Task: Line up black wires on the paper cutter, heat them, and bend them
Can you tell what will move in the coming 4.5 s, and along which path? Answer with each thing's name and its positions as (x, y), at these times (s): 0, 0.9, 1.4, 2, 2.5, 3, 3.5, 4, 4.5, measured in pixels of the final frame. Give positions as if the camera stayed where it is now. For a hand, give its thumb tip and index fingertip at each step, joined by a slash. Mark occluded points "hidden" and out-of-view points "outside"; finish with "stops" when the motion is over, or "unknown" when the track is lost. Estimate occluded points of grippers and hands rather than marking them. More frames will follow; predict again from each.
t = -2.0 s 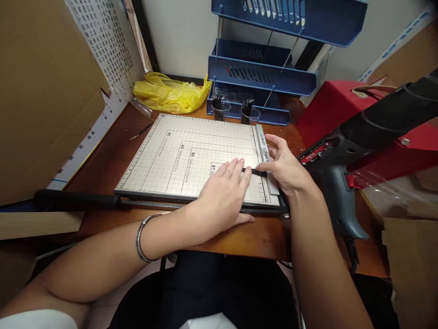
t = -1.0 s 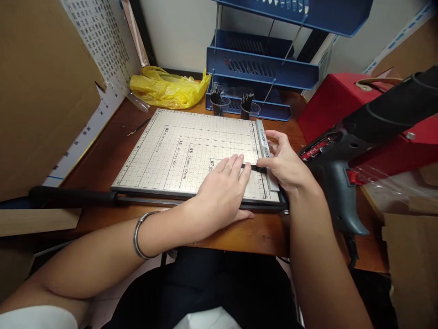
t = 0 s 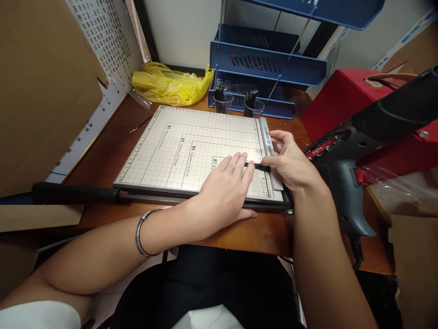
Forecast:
right hand: (261, 161)/(269, 135) (268, 153)/(264, 157) (265, 171)/(259, 165) (266, 172)/(262, 164) (267, 171)/(262, 163) (267, 171)/(262, 164) (265, 169)/(263, 164) (264, 162)/(263, 165) (270, 161)/(264, 158)

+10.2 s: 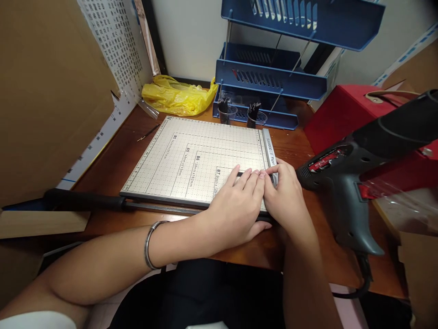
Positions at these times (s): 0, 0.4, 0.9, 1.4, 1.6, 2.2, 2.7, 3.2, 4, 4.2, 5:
bundle of short black wires: (252, 175) (252, 176) (253, 176) (253, 176) (255, 176) (255, 176) (252, 176) (254, 176) (262, 176) (261, 175) (265, 177)
right hand: (264, 173)/(265, 176) (265, 174)/(265, 177) (264, 174)/(265, 176) (268, 170)/(264, 176) (284, 162)/(270, 169) (294, 162)/(266, 175) (268, 182)/(263, 177) (260, 186)/(261, 175) (268, 189)/(276, 174) (264, 190)/(269, 176) (297, 188)/(303, 173)

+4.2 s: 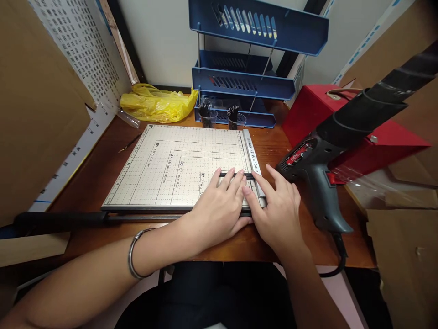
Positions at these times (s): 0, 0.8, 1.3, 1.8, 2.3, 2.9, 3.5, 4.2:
black and gray heat gun: (325, 143) (325, 143) (325, 143) (328, 142) (329, 142) (313, 131) (285, 128) (332, 116)
left hand: (254, 216)/(246, 180) (256, 218)/(246, 178) (260, 220)/(249, 179) (271, 215)/(256, 203) (270, 215)/(254, 207) (283, 173)/(261, 144) (318, 136)/(284, 131) unknown
right hand: (246, 187)/(251, 174) (273, 183)/(278, 168) (323, 182)/(339, 165) (304, 188)/(328, 173) (307, 188)/(326, 171) (310, 190)/(327, 171) (302, 194)/(317, 173) outside/(296, 84)

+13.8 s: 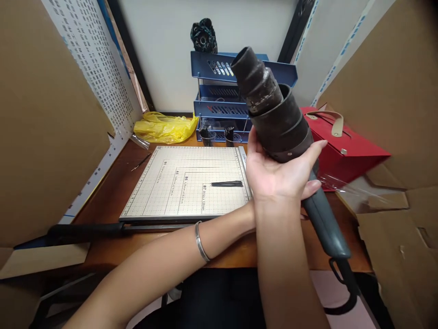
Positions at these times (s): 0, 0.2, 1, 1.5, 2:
bundle of short black wires: (227, 184) (227, 184) (231, 183) (229, 163) (232, 153)
black and gray heat gun: (286, 139) (297, 140) (314, 151) (318, 151) (310, 145)
right hand: (332, 136)/(294, 122) (329, 142)/(308, 126) (318, 159)/(313, 137) (319, 168)/(317, 142) (230, 162)/(232, 170)

